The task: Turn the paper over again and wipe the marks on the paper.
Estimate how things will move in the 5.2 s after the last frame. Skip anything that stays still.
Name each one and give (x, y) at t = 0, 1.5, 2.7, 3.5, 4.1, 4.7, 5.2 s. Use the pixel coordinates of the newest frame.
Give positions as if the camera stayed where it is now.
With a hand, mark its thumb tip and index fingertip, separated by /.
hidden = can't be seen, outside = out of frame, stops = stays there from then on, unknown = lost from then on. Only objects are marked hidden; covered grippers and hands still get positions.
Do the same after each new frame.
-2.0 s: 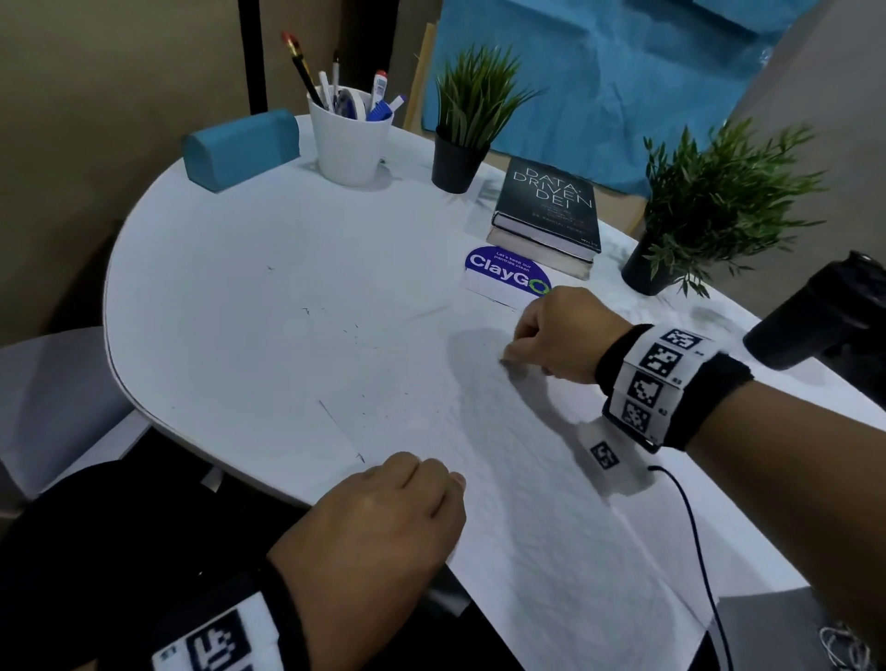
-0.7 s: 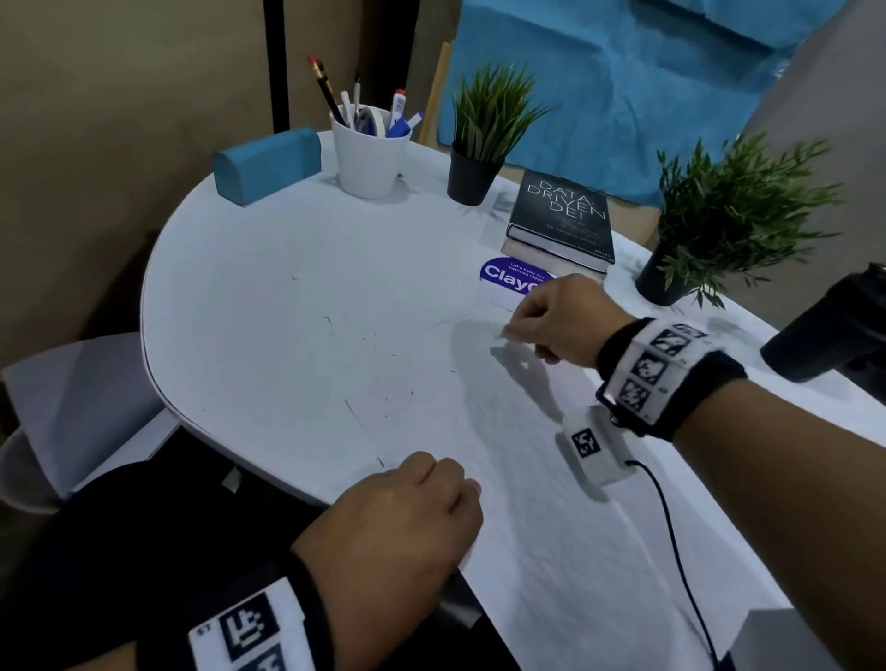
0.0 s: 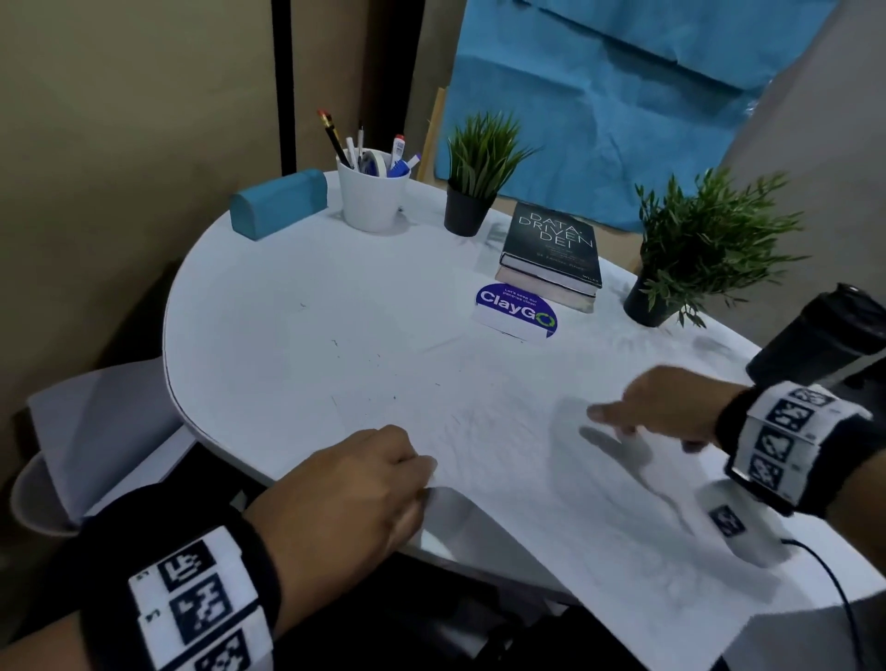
white paper sheet with pencil marks: (568, 468) (497, 281) (596, 519) (569, 516) (573, 515) (568, 512) (563, 514)
small white eraser: hidden hidden hidden (464, 517) (466, 511) (478, 460) (469, 462)
left hand: (420, 495)/(417, 499) (373, 231)/(312, 150) outside/(444, 552) (401, 555)/(458, 533) (400, 566)/(466, 534) (411, 589)/(465, 537) (406, 590)/(467, 538)
right hand: (585, 411)/(639, 441) (509, 198)/(522, 202) (645, 427)/(684, 447) (459, 524)/(456, 508) (471, 513)/(463, 510) (482, 461)/(478, 460) (473, 461)/(465, 457)

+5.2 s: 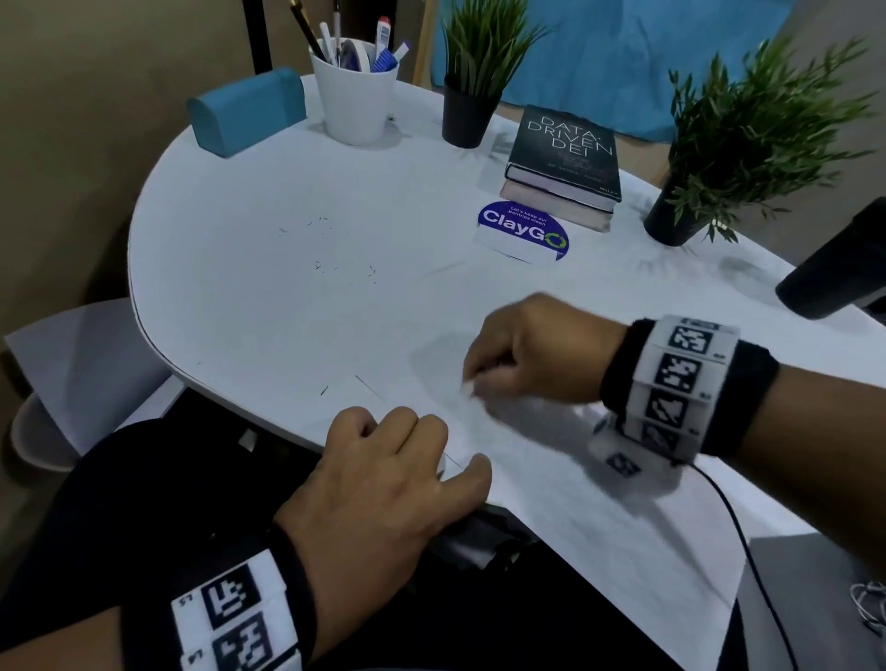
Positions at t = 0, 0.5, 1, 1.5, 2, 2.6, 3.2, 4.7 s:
white paper sheet with pencil marks: (570, 440) (570, 439) (567, 434) (568, 432) (566, 430) (559, 405) stops
small white eraser: (469, 389) (489, 343) (500, 338) (477, 353) (503, 313) (482, 356) (482, 321) (504, 299)
left hand: (406, 517)/(468, 465) (403, 517)/(462, 466) (406, 470)/(450, 450) (407, 467)/(455, 440) (412, 458)/(454, 444) (411, 457)/(454, 421) (399, 460)/(448, 425) (400, 460)/(450, 426)
right hand: (473, 387)/(465, 385) (492, 338)/(494, 341) (497, 341)/(501, 341) (483, 348)/(486, 348) (505, 314)/(509, 317) (485, 352)/(486, 351) (490, 317)/(494, 318) (508, 298)/(512, 299)

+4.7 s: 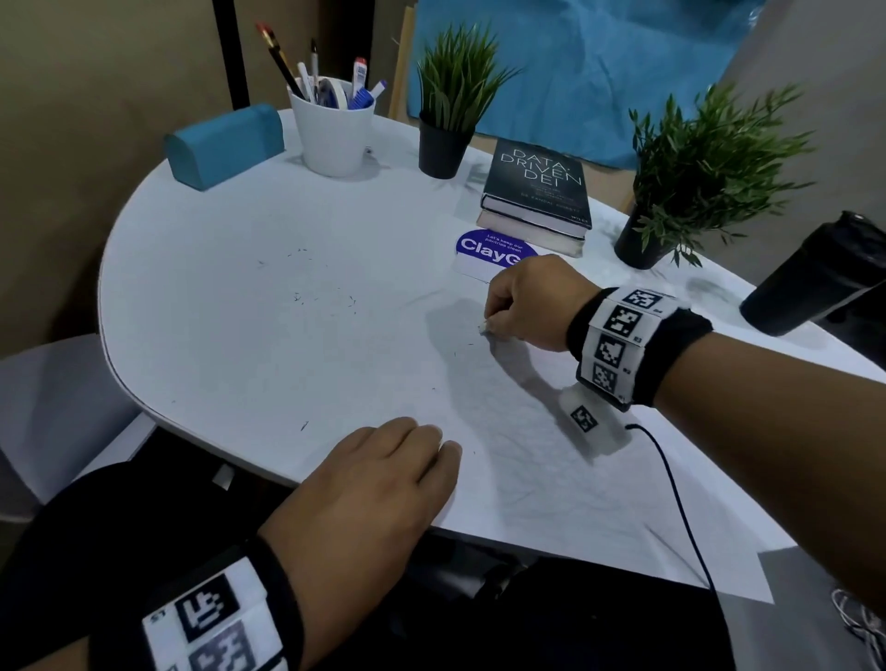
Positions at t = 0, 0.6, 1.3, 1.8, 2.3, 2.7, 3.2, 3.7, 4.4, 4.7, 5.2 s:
white paper sheet with pencil marks: (540, 433) (541, 435) (540, 432) (537, 437) (537, 436) (538, 436) (538, 437) (537, 437) (538, 435) (532, 458) (529, 455)
small white eraser: (483, 328) (502, 340) (488, 339) (467, 366) (498, 343) (499, 324) (495, 357) (472, 386) (486, 366) (487, 358) (467, 390)
left hand: (383, 498)/(434, 459) (382, 487)/(430, 456) (380, 499)/(431, 460) (377, 502)/(422, 456) (373, 502)/(420, 455) (373, 501)/(419, 456) (373, 501)/(418, 457) (372, 503)/(418, 458) (369, 504)/(416, 454) (380, 513)/(424, 473) (380, 509)/(427, 466)
right hand: (487, 326)/(491, 327) (504, 339)/(509, 342) (495, 338)/(500, 341) (477, 359)/(476, 361) (501, 344)/(501, 344) (502, 318)/(501, 322) (500, 356)/(502, 356) (478, 385)/(477, 384) (490, 364)/(496, 368) (494, 359)/(501, 359) (474, 385)/(475, 386)

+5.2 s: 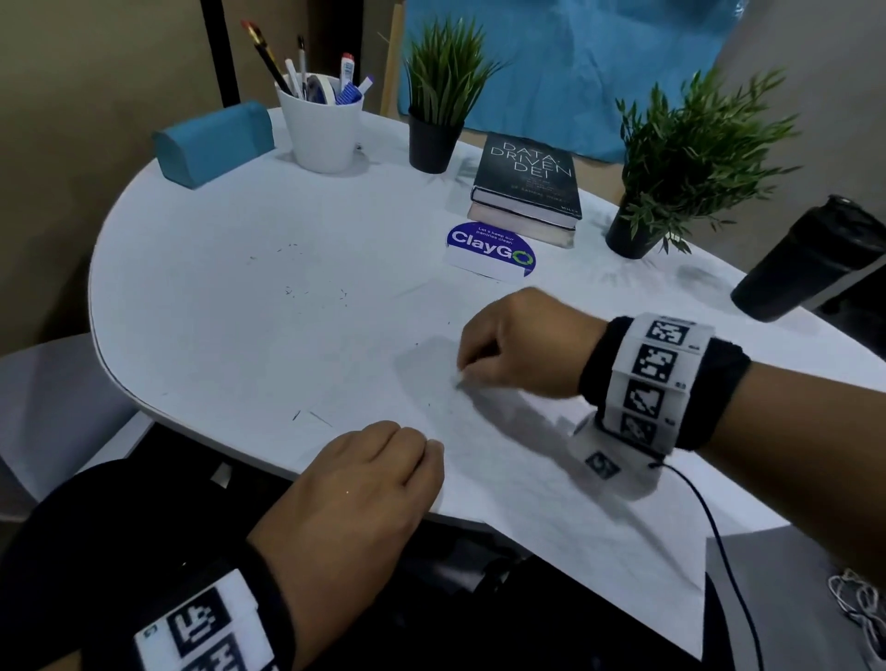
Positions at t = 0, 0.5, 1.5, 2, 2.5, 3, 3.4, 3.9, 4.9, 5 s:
small white eraser: (458, 379) (486, 338) (474, 371) (472, 363) (471, 365) (467, 336) (438, 365) (491, 332) (490, 329) (477, 368)
left hand: (373, 495)/(420, 454) (376, 491)/(420, 457) (373, 502)/(409, 485) (369, 505)/(406, 491) (371, 509)/(411, 487) stops
right hand: (466, 374)/(467, 375) (491, 341)/(491, 339) (476, 374)/(478, 372) (474, 364)/(476, 361) (476, 367)/(476, 363) (466, 338)/(470, 336) (444, 363)/(443, 362) (496, 334)/(496, 334) (496, 327)/(495, 330) (483, 362)/(485, 361)

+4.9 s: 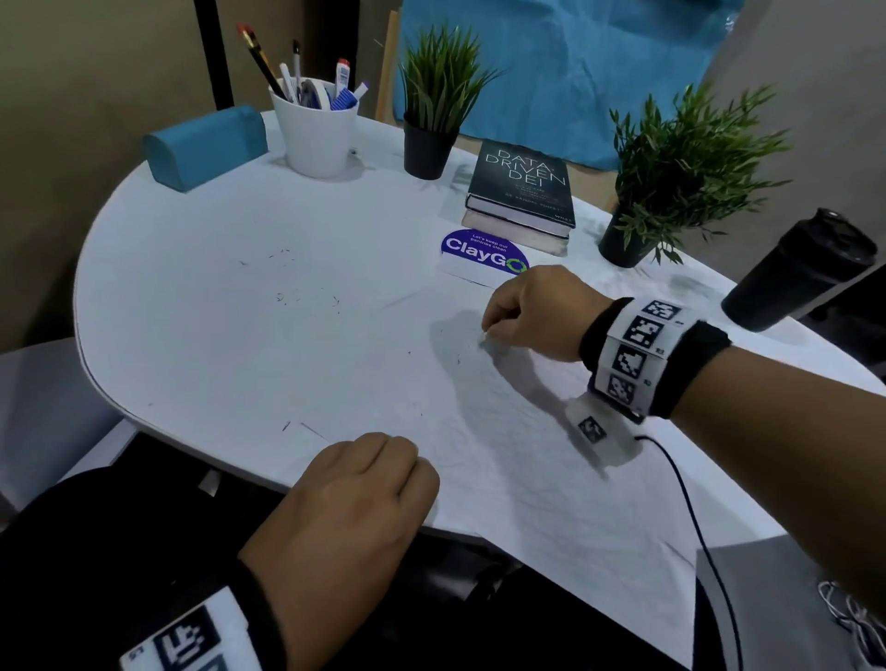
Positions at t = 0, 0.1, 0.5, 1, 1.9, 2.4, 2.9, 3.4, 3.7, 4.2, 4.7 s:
white paper sheet with pencil marks: (512, 451) (511, 452) (512, 450) (510, 449) (512, 449) (504, 435) (508, 442) stops
small white eraser: (483, 336) (469, 376) (500, 334) (467, 368) (521, 344) (475, 345) (503, 328) (520, 337) (495, 346) (437, 418) (493, 348)
left hand: (365, 513)/(402, 494) (363, 509)/(400, 491) (362, 516)/(399, 493) (359, 517)/(399, 497) (362, 516)/(401, 497) (365, 510)/(398, 494) (374, 485)/(405, 498) (376, 502)/(403, 504) (377, 489)/(403, 501) (370, 513)/(400, 506) (367, 508)/(398, 511)
right hand: (489, 335)/(488, 338) (476, 370)/(478, 368) (507, 331)/(508, 333) (477, 365)/(477, 364) (529, 339)/(528, 342) (478, 343)/(482, 342) (512, 320)/(513, 323) (529, 328)/(536, 333) (489, 347)/(502, 341) (445, 414)/(443, 409) (490, 352)/(496, 347)

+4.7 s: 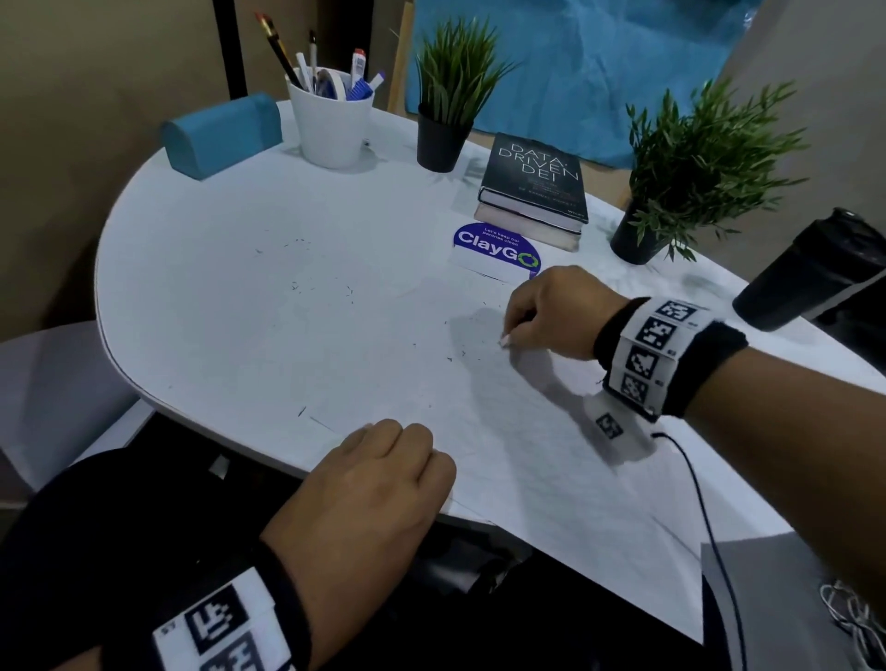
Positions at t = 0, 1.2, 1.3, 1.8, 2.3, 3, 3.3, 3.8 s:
small white eraser: (505, 340) (433, 428) (456, 391) (439, 428) (475, 372) (478, 354) (459, 396) (500, 333)
left hand: (382, 492)/(411, 496) (380, 479)/(429, 463) (379, 485)/(430, 460) (366, 502)/(436, 458) (370, 500)/(435, 456) (410, 471)/(450, 442) (416, 460)/(449, 442) (396, 473)/(443, 453)
right hand: (503, 344)/(508, 339) (441, 422)/(440, 420) (459, 389)/(460, 388) (444, 429)/(442, 427) (475, 376)/(475, 374) (485, 352)/(482, 353) (467, 396)/(464, 392) (505, 332)/(505, 332)

